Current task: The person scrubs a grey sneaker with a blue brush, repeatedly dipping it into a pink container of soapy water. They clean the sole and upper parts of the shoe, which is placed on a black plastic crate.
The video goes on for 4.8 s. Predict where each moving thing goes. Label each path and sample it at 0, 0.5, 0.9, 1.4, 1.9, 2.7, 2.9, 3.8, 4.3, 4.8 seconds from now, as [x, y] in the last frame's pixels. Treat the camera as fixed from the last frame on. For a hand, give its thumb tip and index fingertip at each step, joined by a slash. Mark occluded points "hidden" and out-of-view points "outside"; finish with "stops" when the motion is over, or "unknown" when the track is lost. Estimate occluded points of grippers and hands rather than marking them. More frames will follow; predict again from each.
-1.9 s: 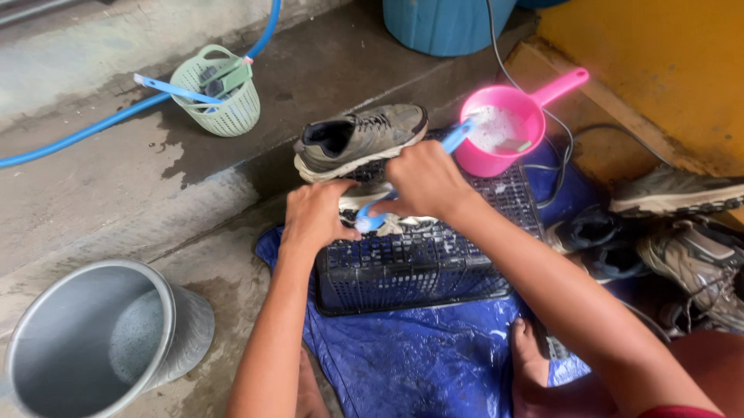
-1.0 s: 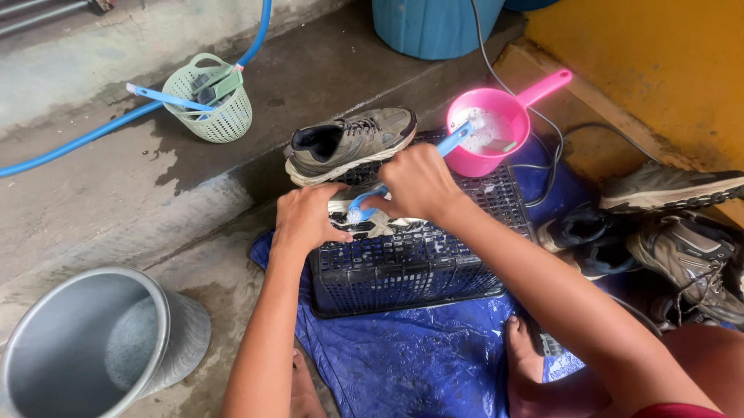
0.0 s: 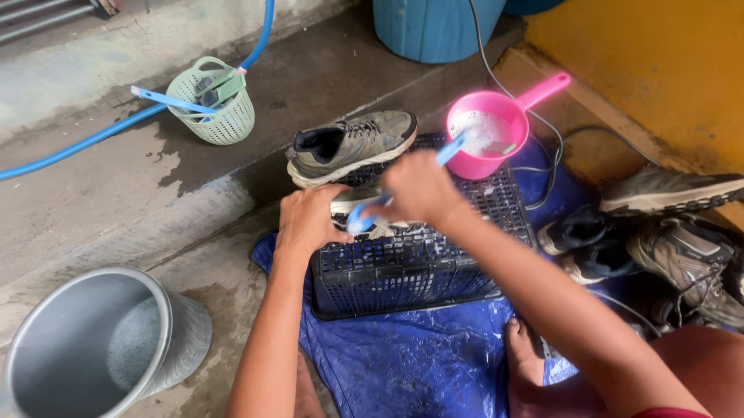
blue long-handled scrub brush: [410, 181] [413, 179] [419, 187] [418, 185] [487, 191] [471, 206] [490, 206] [481, 197] stops
left hand: [346, 239]/[347, 193] [348, 240]/[348, 193] [349, 242]/[347, 192] [349, 242]/[348, 193] [349, 243]/[348, 195] [415, 231]/[381, 185] [412, 231]/[380, 186] [408, 234]/[384, 186] [405, 241]/[384, 179] [402, 238]/[384, 179]
right hand: [366, 217]/[396, 197] [369, 215]/[396, 193] [372, 218]/[401, 203] [368, 219]/[395, 201] [435, 194]/[459, 196] [446, 200]/[462, 220] [466, 200]/[483, 219] [453, 192]/[472, 210] [449, 194]/[466, 214] [453, 192]/[473, 211]

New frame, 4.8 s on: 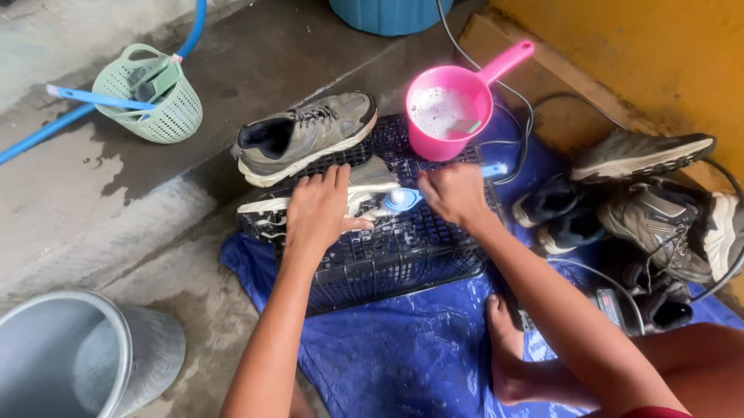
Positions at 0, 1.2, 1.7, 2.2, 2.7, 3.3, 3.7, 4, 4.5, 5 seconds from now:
grey sneaker with black and white sole: [320, 201] [317, 203] [320, 203] [316, 201] [327, 189] [364, 146] [350, 134] [347, 138] [343, 148] [325, 157]
blue long-handled scrub brush: [446, 185] [430, 180] [455, 179] [458, 190] [478, 169] [474, 116] [437, 95] [438, 94] [421, 123] [417, 152]
left hand: [369, 230]/[345, 169] [371, 225]/[345, 170] [368, 226]/[346, 171] [369, 223]/[347, 168] [400, 208]/[357, 150] [401, 181]/[376, 106] [384, 167]/[356, 115] [382, 159]/[353, 105] [357, 166]/[330, 125] [357, 178]/[311, 141]
right hand: [419, 177]/[441, 195] [378, 200]/[378, 191] [408, 194]/[404, 190] [414, 197]/[411, 198] [429, 179]/[425, 174] [442, 129]/[404, 131] [399, 115]/[363, 128] [394, 116]/[353, 131] [382, 138]/[350, 131] [391, 161]/[361, 158]

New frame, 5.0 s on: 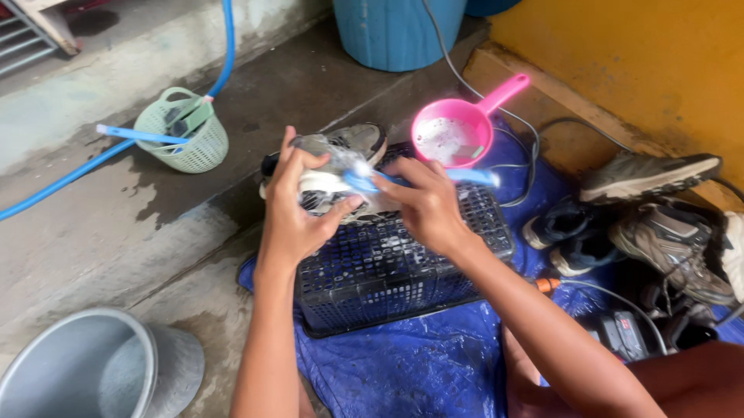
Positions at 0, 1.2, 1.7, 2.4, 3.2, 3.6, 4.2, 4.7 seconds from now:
grey sneaker with black and white sole: [337, 182] [356, 208] [365, 223] [365, 225] [367, 229] [366, 229] [363, 226] [370, 221]
blue long-handled scrub brush: [421, 176] [437, 194] [399, 213] [430, 196] [427, 190] [430, 188] [502, 168] [509, 184]
left hand: [365, 201]/[325, 168] [345, 229]/[315, 207] [362, 261]/[338, 201] [357, 266]/[345, 200] [358, 262]/[342, 199] [358, 263]/[343, 199] [358, 261]/[341, 199] [374, 260]/[349, 200]
right hand: [398, 185]/[370, 182] [405, 209]/[389, 209] [379, 236]/[358, 235] [390, 223]/[370, 228] [393, 218]/[374, 228] [399, 219]/[376, 225] [465, 194]/[442, 195] [463, 198]/[454, 200]

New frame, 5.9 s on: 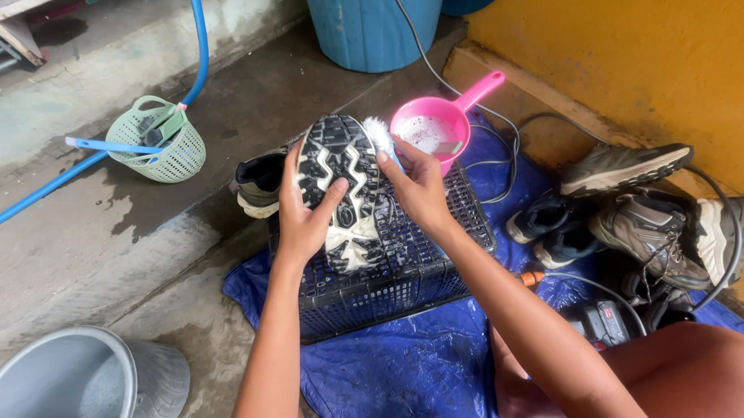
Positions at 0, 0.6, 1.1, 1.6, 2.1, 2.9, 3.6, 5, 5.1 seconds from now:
grey sneaker with black and white sole: [341, 192] [332, 187] [322, 164] [330, 172] [330, 182] [321, 197] [332, 212] [348, 216] [348, 217]
blue long-handled scrub brush: [407, 186] [400, 199] [410, 148] [455, 113] [438, 169] [468, 145] [472, 141] [438, 249] [441, 250]
left hand: [348, 178]/[312, 137] [323, 171]/[283, 132] [323, 167]/[272, 124] [316, 166]/[278, 139] [354, 205]/[307, 124] [335, 241]/[327, 168] [360, 215]/[331, 191] [357, 232]/[355, 183] [356, 234]/[355, 184]
right hand: [374, 151]/[384, 129] [374, 168]/[380, 150] [400, 163]/[403, 151] [454, 131]/[460, 115] [450, 167]/[456, 155] [453, 148]/[463, 145] [444, 155]/[442, 147] [380, 245]/[379, 242] [384, 245]/[379, 240]

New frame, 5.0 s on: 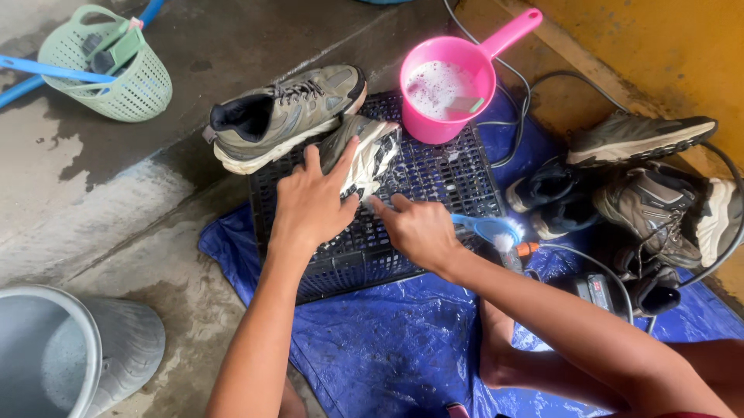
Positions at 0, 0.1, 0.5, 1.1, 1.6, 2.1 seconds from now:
grey sneaker with black and white sole: [344, 176] [345, 177] [344, 178] [345, 179] [339, 193] [355, 200]
blue long-handled scrub brush: [444, 218] [447, 220] [444, 228] [445, 225] [451, 202] [455, 209]
left hand: [354, 196]/[354, 138] [353, 198]/[354, 139] [352, 197]/[354, 138] [354, 197]/[355, 139] [354, 203]/[331, 149] [361, 202]/[370, 128]
right hand: [379, 211]/[378, 208] [384, 211]/[377, 205] [382, 215]/[377, 206] [380, 214]/[379, 209] [390, 190]/[400, 195] [396, 190]/[385, 179]

